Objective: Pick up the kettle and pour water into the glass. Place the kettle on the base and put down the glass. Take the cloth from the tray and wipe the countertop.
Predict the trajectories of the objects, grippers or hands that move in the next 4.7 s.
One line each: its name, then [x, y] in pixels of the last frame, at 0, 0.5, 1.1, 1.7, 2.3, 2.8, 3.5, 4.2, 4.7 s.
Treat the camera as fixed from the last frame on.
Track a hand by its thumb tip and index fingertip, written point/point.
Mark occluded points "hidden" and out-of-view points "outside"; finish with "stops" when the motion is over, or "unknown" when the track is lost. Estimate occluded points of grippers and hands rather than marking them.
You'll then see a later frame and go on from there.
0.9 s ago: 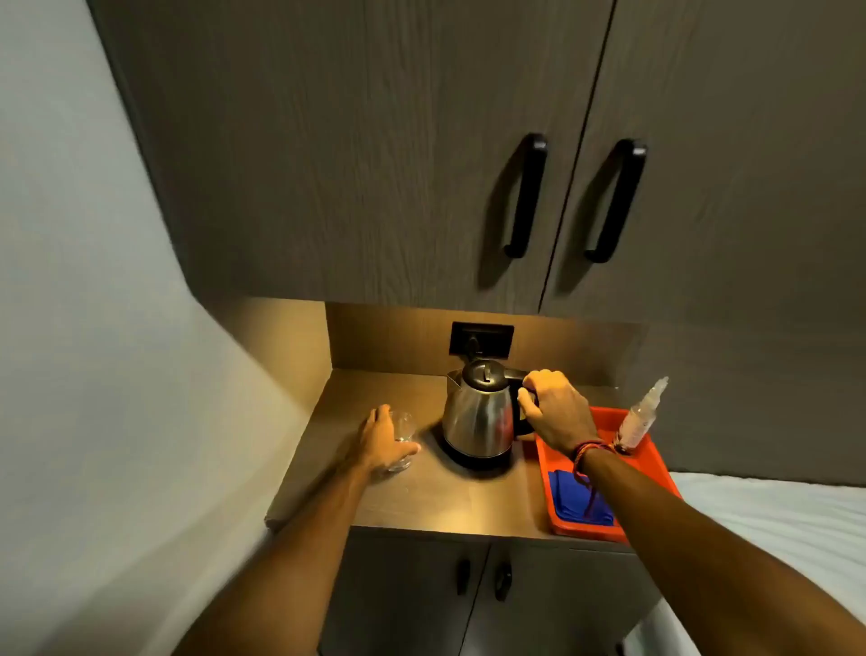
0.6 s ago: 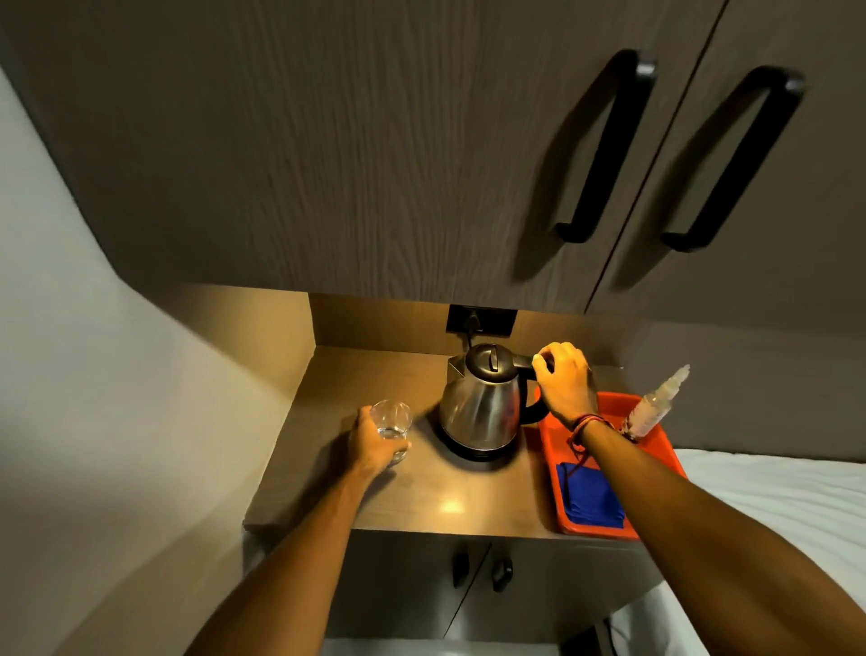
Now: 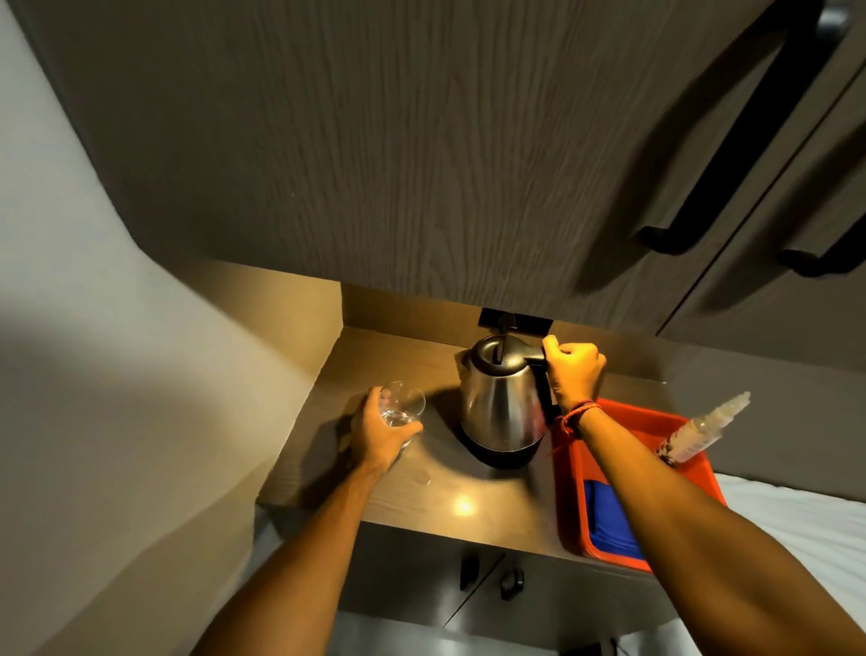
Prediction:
stainless steel electric kettle: [502, 398] [470, 405] [455, 402] [467, 404] [503, 399] [508, 405] stops
clear drinking glass: [399, 408] [392, 411] [387, 414] [396, 415] [415, 393] [412, 395] [410, 410] stops
folded blue cloth: [610, 521] [610, 521] [610, 521] [610, 521] [610, 521] [610, 521] [610, 521] [623, 513] [528, 473]
left hand: [424, 428]/[389, 393] [411, 428]/[388, 398] [407, 439]/[386, 402] [417, 440]/[394, 405] [437, 415]/[399, 374] [435, 416]/[402, 384] [554, 457]/[545, 444] [601, 512]/[605, 503] [519, 451]/[506, 448]
right hand: [549, 340]/[560, 377] [460, 329]/[485, 356] [429, 332]/[457, 357] [444, 334]/[472, 361] [546, 338]/[557, 370] [570, 365]/[567, 384] [621, 447]/[621, 451] [641, 501]/[651, 501] [553, 463]/[565, 455]

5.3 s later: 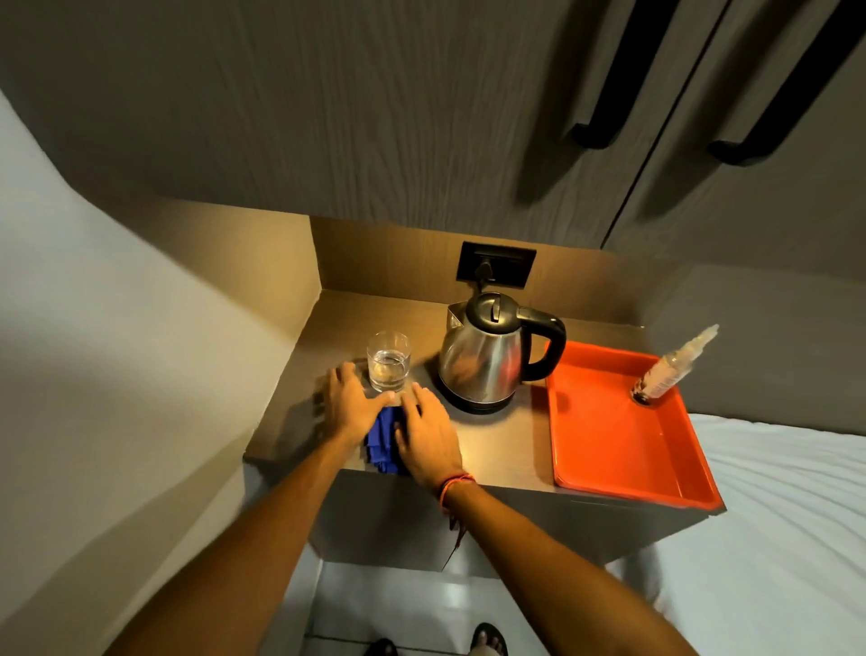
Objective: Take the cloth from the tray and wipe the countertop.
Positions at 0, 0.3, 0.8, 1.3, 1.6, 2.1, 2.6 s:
clear drinking glass: [388, 363] [396, 350] [359, 336] [307, 336] [322, 340] [394, 354] [390, 369]
folded blue cloth: [387, 440] [394, 437] [396, 400] [364, 372] [346, 408] [427, 436] [438, 445]
left hand: [393, 397]/[354, 371] [423, 368]/[385, 325] [376, 352]/[351, 318] [327, 349]/[295, 315] [341, 355]/[313, 321] [410, 373]/[388, 337] [419, 390]/[354, 383]
right hand: [398, 425]/[403, 399] [382, 446]/[386, 405] [388, 402]/[397, 369] [348, 375]/[355, 344] [329, 425]/[334, 388] [408, 449]/[424, 408] [459, 439]/[467, 427]

